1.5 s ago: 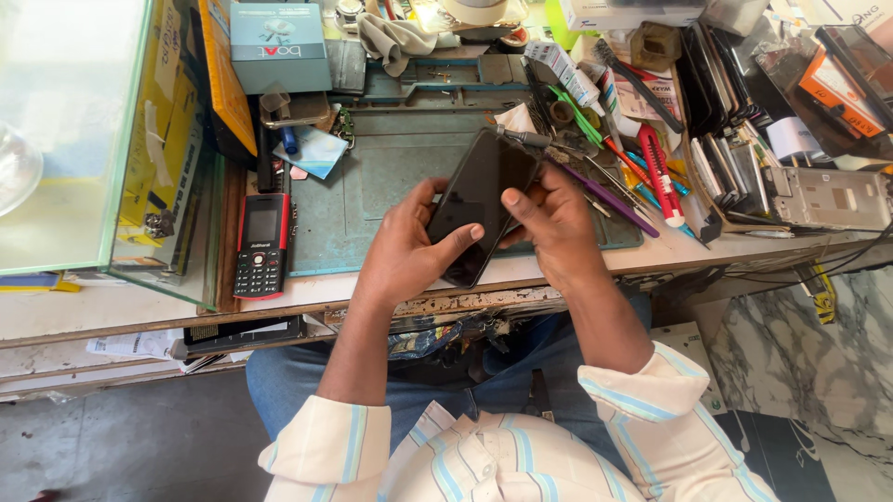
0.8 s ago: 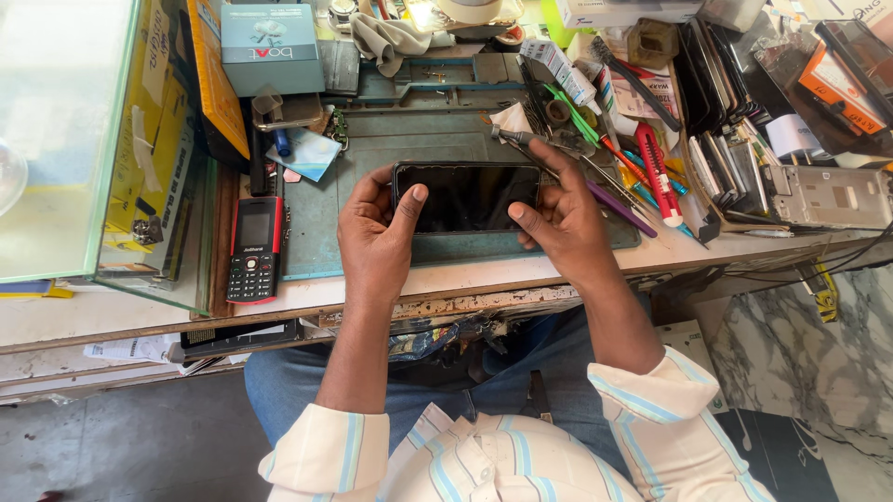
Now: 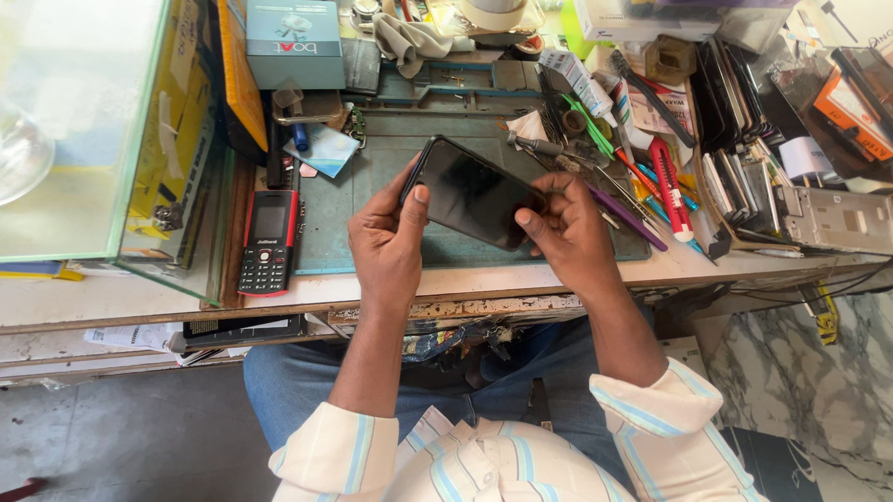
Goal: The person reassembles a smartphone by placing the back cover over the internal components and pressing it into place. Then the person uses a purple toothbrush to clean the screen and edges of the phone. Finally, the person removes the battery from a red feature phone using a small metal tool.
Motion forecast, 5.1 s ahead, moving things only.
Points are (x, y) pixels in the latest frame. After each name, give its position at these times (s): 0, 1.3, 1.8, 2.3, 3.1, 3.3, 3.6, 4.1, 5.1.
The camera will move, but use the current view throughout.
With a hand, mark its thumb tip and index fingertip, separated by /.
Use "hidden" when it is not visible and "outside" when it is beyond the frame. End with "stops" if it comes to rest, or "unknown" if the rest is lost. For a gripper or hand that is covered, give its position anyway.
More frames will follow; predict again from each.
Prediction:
black smartphone: (474, 195) (497, 204) (501, 176) (508, 215) (470, 221) (466, 220) (476, 204) (496, 201) (500, 187)
left hand: (425, 192)/(419, 159) (485, 196)/(474, 155) (489, 190)/(481, 162) (492, 211)/(494, 191) (455, 222)/(445, 204) (454, 222)/(444, 207) (452, 221)/(441, 192) (481, 194)/(487, 163) (471, 200)/(476, 167)
right hand: (518, 213)/(535, 185) (503, 175)/(496, 130) (559, 157)/(568, 131) (529, 215)/(526, 186) (485, 233)/(483, 193) (474, 220)/(470, 191) (496, 209)/(496, 186) (507, 193)/(511, 139) (560, 176)/(557, 152)

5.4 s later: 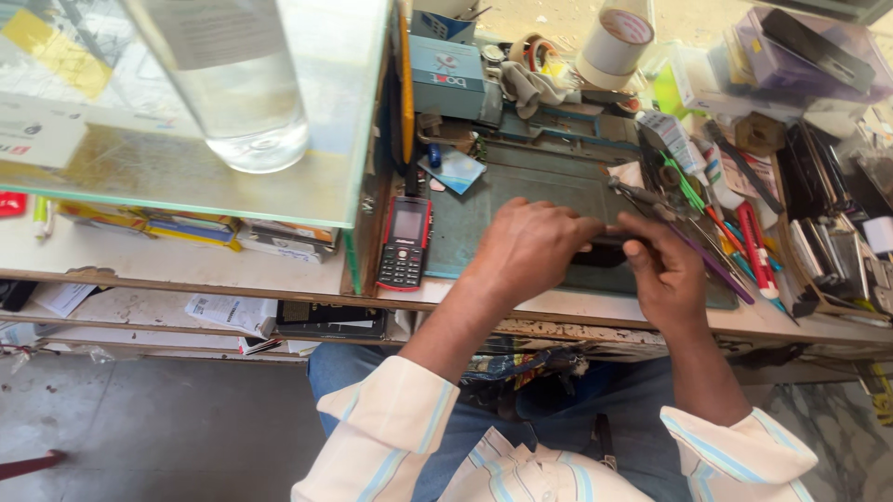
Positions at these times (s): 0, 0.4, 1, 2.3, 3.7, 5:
black smartphone: (597, 251) (607, 250) (578, 236) (554, 252) (557, 239) (546, 240)
left hand: (576, 238)/(597, 228) (594, 244)/(606, 231) (558, 242)/(552, 209) (531, 253)/(528, 235) (527, 242)/(518, 215) (512, 242)/(507, 184)
right hand: (623, 243)/(624, 215) (630, 249)/(633, 230) (605, 239)/(609, 215) (594, 259)/(595, 231) (586, 242)/(604, 206) (587, 256)/(612, 206)

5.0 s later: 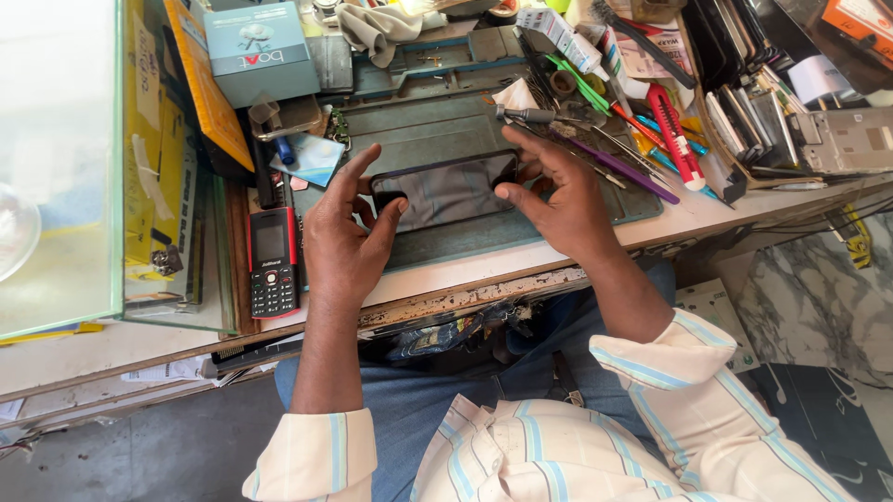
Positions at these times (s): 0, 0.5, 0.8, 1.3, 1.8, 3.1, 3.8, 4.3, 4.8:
purple toothbrush: (622, 169) (622, 169) (622, 169) (622, 169) (607, 159) (449, 197) (436, 178) (431, 184) (434, 193)
left hand: (407, 207)/(376, 146) (404, 199)/(385, 157) (417, 214)/(380, 153) (438, 240)/(383, 147) (445, 241)/(389, 166) (433, 237)/(392, 142) (437, 233)/(395, 148) stops
right hand: (498, 194)/(507, 131) (499, 189)/(507, 142) (495, 188)/(507, 137) (492, 178)/(505, 132) (573, 154)/(586, 125) (456, 208)/(454, 191) (446, 186)/(448, 174) (445, 190)/(447, 181) (447, 195)/(444, 185)

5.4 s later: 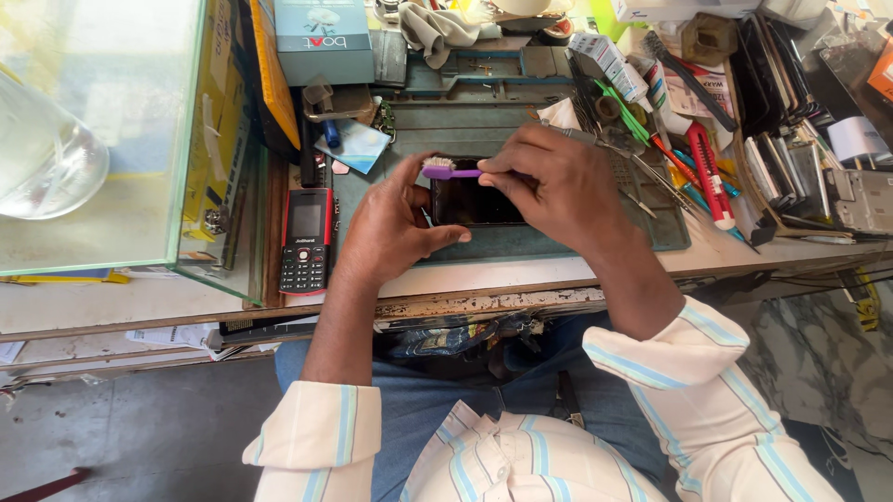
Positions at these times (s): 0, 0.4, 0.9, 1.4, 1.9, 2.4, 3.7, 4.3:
black smartphone: (486, 195) (477, 186) (478, 187) (493, 191) (492, 184) (500, 219) (456, 256) (456, 254)
purple toothbrush: (483, 173) (476, 205) (476, 205) (514, 144) (535, 168) (543, 221) (584, 311) (554, 323)
left hand: (471, 239)/(438, 152) (467, 240)/(438, 153) (467, 240)/(439, 154) (468, 240)/(434, 154) (455, 194)/(440, 151) (465, 188)/(468, 181) (541, 253)/(503, 260) (539, 245)/(504, 248)
right hand: (483, 182)/(489, 171) (477, 212)/(481, 197) (477, 212)/(481, 195) (512, 152)/(517, 135) (531, 181)/(537, 160) (544, 240)/(549, 217) (579, 321)/(588, 302) (557, 329)/(570, 320)

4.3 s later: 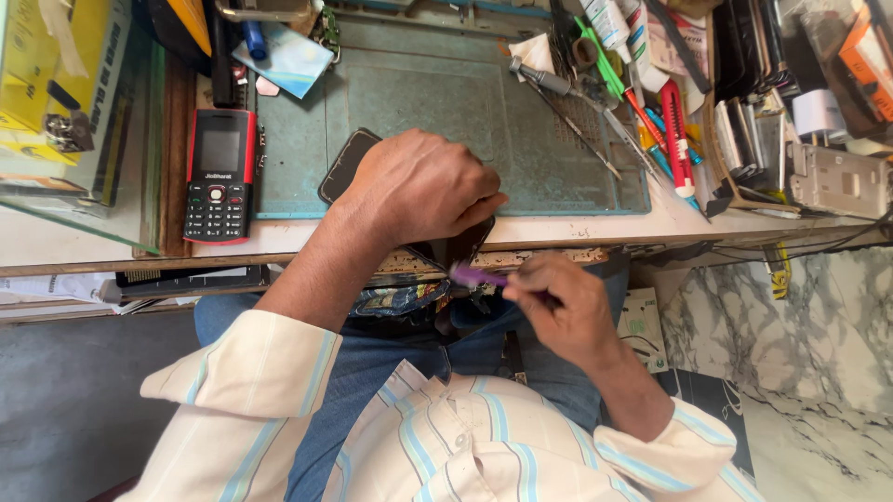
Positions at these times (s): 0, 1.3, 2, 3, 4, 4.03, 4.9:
purple toothbrush: (507, 283) (526, 262) (519, 257) (517, 258) (515, 261) (523, 254) (518, 261)
left hand: (499, 199)/(460, 200) (391, 282)/(408, 161) stops
right hand: (509, 290)/(523, 281) (521, 273)/(531, 263) (521, 264)/(535, 262) (518, 266)/(527, 258) (513, 271)/(523, 267) (512, 270)/(523, 267) (519, 274)/(523, 269)

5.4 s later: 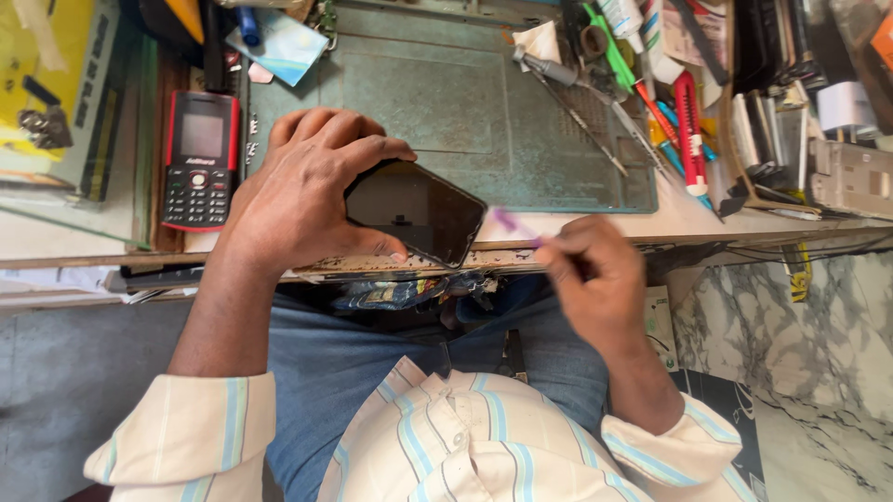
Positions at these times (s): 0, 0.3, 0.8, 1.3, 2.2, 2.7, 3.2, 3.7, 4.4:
purple toothbrush: (541, 244) (533, 245) (522, 257) (517, 273) (536, 246) (532, 245) (531, 240) (528, 236) (506, 275)
right hand: (536, 251)/(548, 250) (534, 254)/(540, 248) (527, 265)/(530, 260) (514, 285)/(532, 274) (537, 254)/(553, 248) (531, 252)/(551, 249) (528, 249)/(550, 248) (527, 247)/(547, 246) (514, 282)/(520, 276)

